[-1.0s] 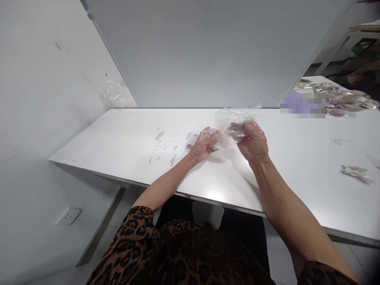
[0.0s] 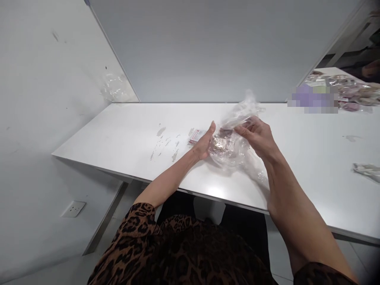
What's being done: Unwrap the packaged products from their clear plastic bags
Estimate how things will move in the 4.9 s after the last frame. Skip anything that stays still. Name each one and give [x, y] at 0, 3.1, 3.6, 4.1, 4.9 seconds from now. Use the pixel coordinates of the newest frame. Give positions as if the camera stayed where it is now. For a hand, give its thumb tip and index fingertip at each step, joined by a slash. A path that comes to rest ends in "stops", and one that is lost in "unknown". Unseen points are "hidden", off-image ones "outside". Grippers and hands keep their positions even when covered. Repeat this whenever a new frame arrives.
crumpled clear plastic bag: [236, 139] hidden [231, 148] [145, 127] [143, 128]
small packet of gold trinkets: [221, 142] [216, 133] [218, 134] [219, 134] [222, 130]
left hand: [216, 121]/[231, 129] [238, 141]/[236, 137] [218, 136]/[219, 132] [141, 134]/[133, 129] [204, 141]/[198, 133]

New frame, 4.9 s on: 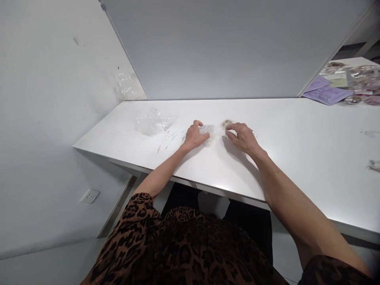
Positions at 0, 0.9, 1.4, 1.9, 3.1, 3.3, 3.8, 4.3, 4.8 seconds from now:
clear plastic bag with black printed marks: [207, 133] [221, 118] [211, 143] [220, 147] [217, 134] [218, 130] [193, 124] [161, 129] [141, 132]
stack of red and white product packs: [205, 132] [218, 131] [208, 127] [216, 131] [224, 127] [225, 128] [238, 129] [233, 133] [232, 134]
left hand: [208, 135]/[203, 127] [222, 126]/[223, 122] [200, 118]/[211, 119] [213, 121]/[222, 121] [203, 118]/[203, 122] [203, 118]/[202, 121] [171, 112]/[174, 109] [132, 119]/[112, 116] [143, 130]/[134, 127]
right hand: [225, 133]/[224, 132] [227, 122]/[232, 119] [252, 135]/[218, 142] [213, 139]/[224, 122] [215, 133]/[225, 119] [223, 132]/[229, 121] [239, 128]/[247, 119] [230, 133]/[242, 122] [230, 135]/[238, 123]

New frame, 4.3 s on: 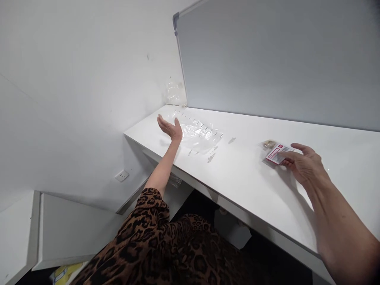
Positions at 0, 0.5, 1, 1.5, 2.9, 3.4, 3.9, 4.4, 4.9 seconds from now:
clear plastic bag with black printed marks: [195, 133] [175, 131] [159, 131] stops
stack of red and white product packs: [278, 154] [276, 155] [268, 153] [266, 155] [263, 157] [260, 155] [261, 154] [260, 155] [263, 156]
small packet of gold trinkets: [269, 144] [269, 144] [269, 144] [269, 144] [271, 141] [329, 150] outside outside hidden
small clear packet of trinkets: [305, 159] [305, 159] [305, 159] [305, 159] hidden [326, 149] outside outside hidden
left hand: [176, 119]/[161, 114] [179, 130]/[172, 126] [209, 127]/[205, 118] [265, 157]/[267, 151] [258, 159]/[262, 156] [261, 157]/[261, 155] [260, 155]/[260, 153] [257, 155]/[258, 153] [262, 158]/[262, 155]
right hand: [274, 153]/[292, 145] [273, 155]/[287, 145] [263, 159]/[265, 140] [266, 157]/[267, 143] [263, 144]/[271, 142] [312, 157]/[322, 151] outside outside [267, 164]/[269, 158]

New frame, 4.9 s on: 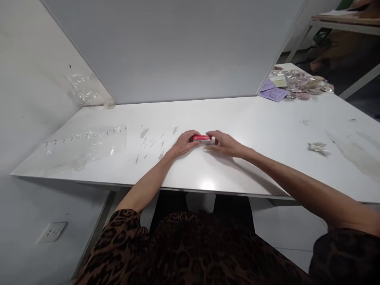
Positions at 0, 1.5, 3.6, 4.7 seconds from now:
stack of red and white product packs: [202, 139] [279, 81] hidden hidden
left hand: [202, 142]/[201, 138] [196, 137]/[197, 134] [121, 110]/[116, 111] unknown
right hand: [207, 145]/[206, 139] [270, 87]/[272, 83] [161, 161]/[156, 159] [217, 119]/[219, 116]

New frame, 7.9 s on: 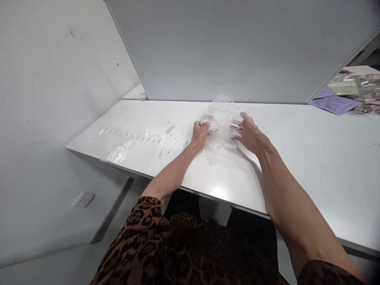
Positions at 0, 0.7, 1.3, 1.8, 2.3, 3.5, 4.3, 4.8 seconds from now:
large thin clear plastic bag: [222, 123] [230, 133] [234, 140] [236, 135] [250, 128] [297, 128] [317, 139] [314, 127]
small packet of brownish trinkets: hidden [227, 120] [228, 129] [222, 123] [223, 137] [221, 133] [227, 135] [248, 140]
small packet of brownish trinkets: hidden [224, 136] [221, 137] [218, 138] hidden [282, 160] stops
left hand: [208, 122]/[204, 125] [228, 125]/[221, 126] [233, 130]/[234, 131] [220, 129]/[225, 125] [234, 140]/[229, 138] [226, 135]/[225, 130] [232, 137]/[230, 129] [287, 152]/[273, 117]

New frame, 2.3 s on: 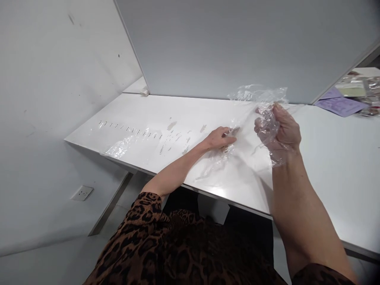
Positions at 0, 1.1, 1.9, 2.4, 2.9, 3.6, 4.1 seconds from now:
large thin clear plastic bag: [255, 127] [304, 128] [324, 140] [324, 127] [283, 30] [200, 128] [197, 134]
small packet of brownish trinkets: [226, 135] [224, 131] [231, 133] [254, 139] [254, 139] [248, 140] [245, 141]
left hand: [237, 138]/[232, 136] [230, 133]/[228, 128] [235, 136]/[234, 127] [292, 152]/[279, 116] [257, 39]/[257, 36] [181, 126]/[180, 132] [204, 155]/[203, 152]
right hand: [270, 106]/[271, 107] [368, 103]/[367, 96] outside/[367, 95] [377, 89]/outside outside/[370, 92] [231, 134]/[232, 128] [237, 139]/[241, 130]

